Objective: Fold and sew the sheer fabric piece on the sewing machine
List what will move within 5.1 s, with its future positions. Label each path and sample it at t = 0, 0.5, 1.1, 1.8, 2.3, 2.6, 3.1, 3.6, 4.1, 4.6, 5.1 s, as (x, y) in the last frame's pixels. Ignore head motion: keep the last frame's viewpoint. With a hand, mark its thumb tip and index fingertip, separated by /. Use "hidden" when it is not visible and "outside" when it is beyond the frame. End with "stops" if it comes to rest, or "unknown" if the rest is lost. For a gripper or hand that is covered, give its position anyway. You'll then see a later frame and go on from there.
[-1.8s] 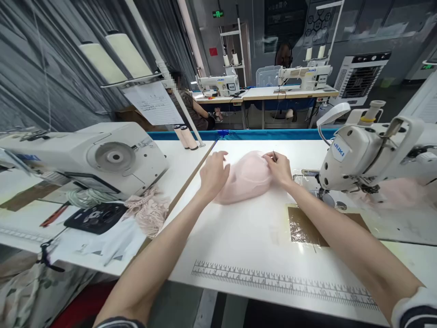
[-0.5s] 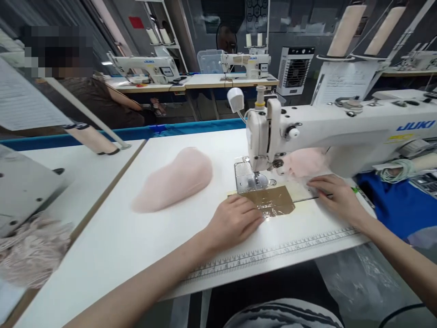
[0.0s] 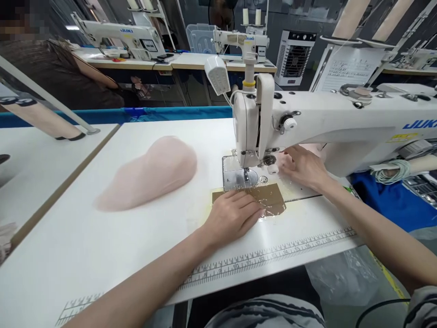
sheer pale pink fabric piece: (300, 160) (298, 163) (298, 157) (289, 274) (245, 283) (259, 258) (250, 250) (251, 240) stops
left hand: (260, 210)/(261, 210) (263, 209)/(264, 208) (288, 209)/(288, 193) (291, 261)/(267, 254) (230, 227)/(233, 258) (258, 232)/(248, 219) (248, 205)/(241, 203) (240, 200)/(245, 202) (242, 202)/(248, 205) stops
right hand: (284, 165)/(280, 154) (300, 169)/(291, 162) (305, 151)/(300, 149) (273, 233)/(307, 242) (247, 239)/(259, 255) (246, 213)/(259, 230) (252, 203)/(254, 210) (255, 198)/(252, 199) (253, 204)/(248, 200) stops

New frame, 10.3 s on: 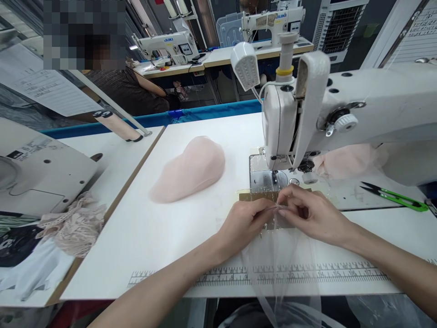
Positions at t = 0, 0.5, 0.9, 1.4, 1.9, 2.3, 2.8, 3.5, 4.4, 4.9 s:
left hand: (275, 210)/(279, 211) (274, 210)/(280, 213) (274, 210)/(280, 210) (273, 209)/(276, 208) (270, 209)/(272, 211) (270, 209)/(275, 209) (272, 209)/(272, 209) (268, 207)/(274, 198) (270, 208)/(269, 212) (269, 212)/(271, 213)
right hand: (284, 210)/(281, 207) (283, 211)/(280, 208) (283, 213)/(281, 210) (284, 209)/(279, 205) (285, 211)/(280, 208) (284, 211)/(281, 208) (284, 211)/(279, 203) (283, 212)/(277, 206) (285, 216)/(278, 218) (285, 218)/(282, 222)

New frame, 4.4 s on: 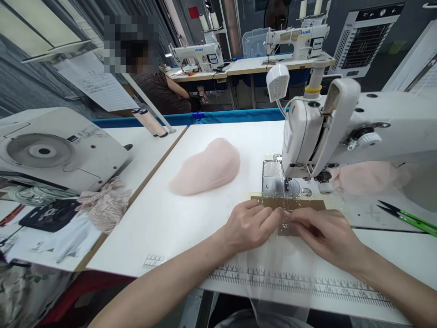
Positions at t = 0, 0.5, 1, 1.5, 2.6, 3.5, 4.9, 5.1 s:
sheer pale pink fabric piece: (281, 261) (282, 264) (283, 263) (283, 264) (285, 265) (293, 235) (291, 223) (291, 223)
left hand: (282, 213)/(281, 216) (281, 216)/(283, 218) (283, 218)/(284, 216) (284, 220)/(283, 220) (284, 227)/(282, 229) (287, 220)/(291, 206) (290, 215)/(290, 199) (291, 213)/(291, 197)
right hand: (297, 223)/(289, 223) (296, 225)/(293, 228) (297, 221)/(291, 213) (298, 224)/(293, 222) (291, 223)/(289, 225) (307, 198)/(310, 188) (302, 202)/(298, 189) (302, 201)/(298, 187)

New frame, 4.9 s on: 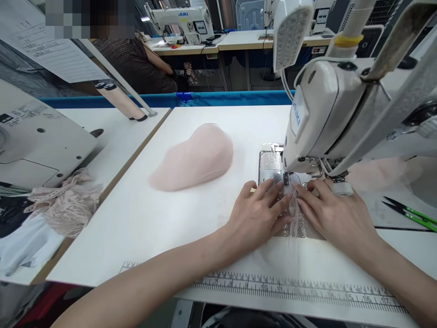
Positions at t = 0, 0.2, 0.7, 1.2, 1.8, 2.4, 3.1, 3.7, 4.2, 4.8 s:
sheer pale pink fabric piece: (291, 223) (290, 223) (293, 224) (298, 206) (302, 198) (307, 197) (293, 213) (292, 211) (291, 202) (291, 199)
left hand: (290, 214)/(290, 196) (291, 213)/(291, 194) (284, 215)/(287, 200) (284, 219)/(277, 220) (277, 199)/(291, 194) (285, 202)/(273, 206) (283, 225)/(296, 217) (281, 229)/(293, 215) (282, 219)/(293, 204) (282, 207)/(290, 197)
right hand: (304, 199)/(299, 184) (304, 198)/(299, 182) (306, 203)/(300, 197) (326, 216)/(326, 222) (327, 195)/(309, 191) (322, 189)/(326, 207) (318, 224)/(303, 227) (327, 231)/(303, 226) (324, 220)/(301, 216) (309, 208)/(296, 205)

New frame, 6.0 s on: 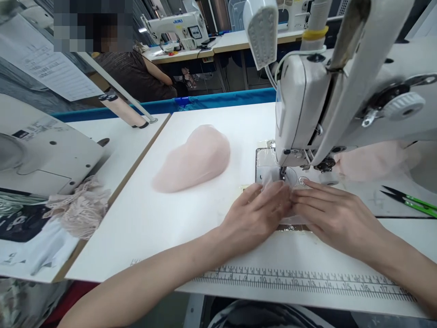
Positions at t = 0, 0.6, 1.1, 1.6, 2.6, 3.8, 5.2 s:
sheer pale pink fabric piece: (284, 190) (282, 187) (281, 182) (280, 180) (278, 174) (278, 185) (285, 196)
left hand: (281, 214)/(290, 205) (280, 207)/(289, 196) (278, 200)/(288, 191) (276, 201)/(286, 193) (275, 191)/(285, 184) (283, 199)/(273, 190) (284, 208)/(286, 188)
right hand: (304, 209)/(295, 211) (306, 201)/(292, 201) (301, 196)/(289, 195) (304, 199)/(288, 197) (307, 190)/(290, 187) (300, 195)/(285, 189) (297, 195)/(289, 181)

